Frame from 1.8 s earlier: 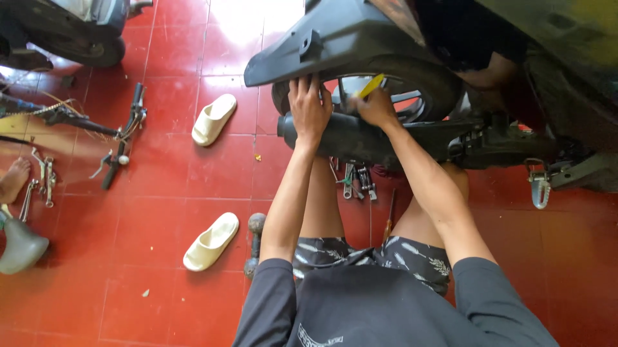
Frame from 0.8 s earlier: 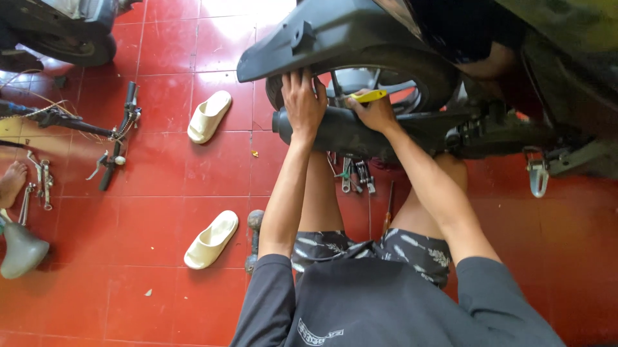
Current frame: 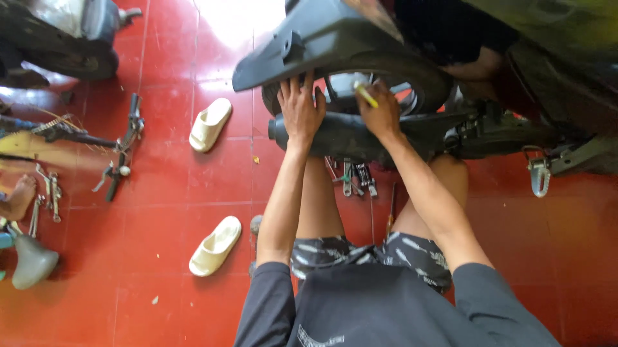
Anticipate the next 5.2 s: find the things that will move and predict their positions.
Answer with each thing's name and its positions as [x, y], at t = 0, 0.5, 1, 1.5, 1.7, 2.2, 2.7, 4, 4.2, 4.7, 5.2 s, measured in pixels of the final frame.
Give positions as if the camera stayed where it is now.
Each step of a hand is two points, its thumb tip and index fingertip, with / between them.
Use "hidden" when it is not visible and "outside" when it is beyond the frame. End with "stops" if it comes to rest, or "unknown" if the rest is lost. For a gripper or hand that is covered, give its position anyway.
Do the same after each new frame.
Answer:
yellow-handled brush: [365, 93] [384, 97] [379, 100] [388, 92] [372, 101] [359, 117] [368, 106] [369, 114] [371, 103] [367, 99] [367, 104]
right hand: [359, 92]/[361, 87] [370, 100]/[372, 95] [365, 99]/[369, 90] [371, 86]/[375, 83] [361, 96]/[362, 89] [361, 111]/[355, 103] [369, 105]/[361, 94] [368, 105]/[373, 95] [368, 117]/[366, 105] [374, 109]/[369, 95] [372, 104]/[364, 89]

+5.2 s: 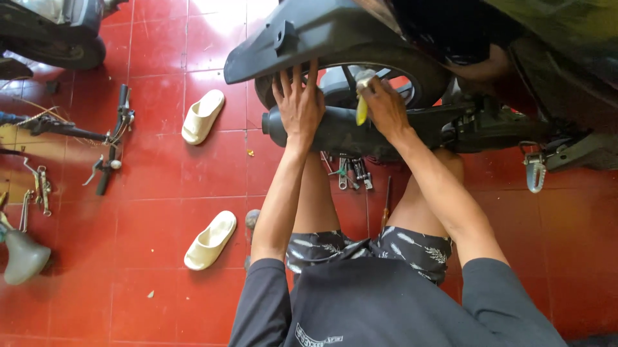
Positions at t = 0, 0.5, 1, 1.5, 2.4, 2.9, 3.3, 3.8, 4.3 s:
yellow-handled brush: [363, 100] [389, 98] [361, 108] [372, 101] [362, 108] [374, 92] [367, 99] [341, 100] [359, 79]
left hand: [314, 92]/[313, 56] [312, 91]/[297, 66] [313, 91]/[311, 65] [308, 92]/[298, 71] [312, 95]/[301, 65] [314, 96]/[302, 68] [316, 98]/[305, 68] [319, 97]/[308, 67] [318, 96]/[311, 69]
right hand: [368, 100]/[360, 85] [381, 94]/[385, 81] [355, 111]/[354, 101] [382, 105]/[371, 98] [367, 108]/[356, 97] [366, 93]/[367, 83] [361, 105]/[360, 98] [347, 103]/[341, 88] [335, 81]/[339, 71]

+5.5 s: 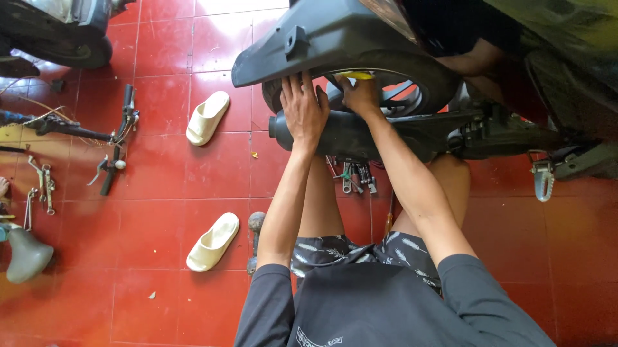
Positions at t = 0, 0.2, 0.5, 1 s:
yellow-handled brush: [353, 75] [343, 80] [349, 80] [356, 99]
right hand: [339, 79]/[342, 87] [347, 81]/[348, 81] [358, 80]/[358, 82] [348, 103]/[346, 98]

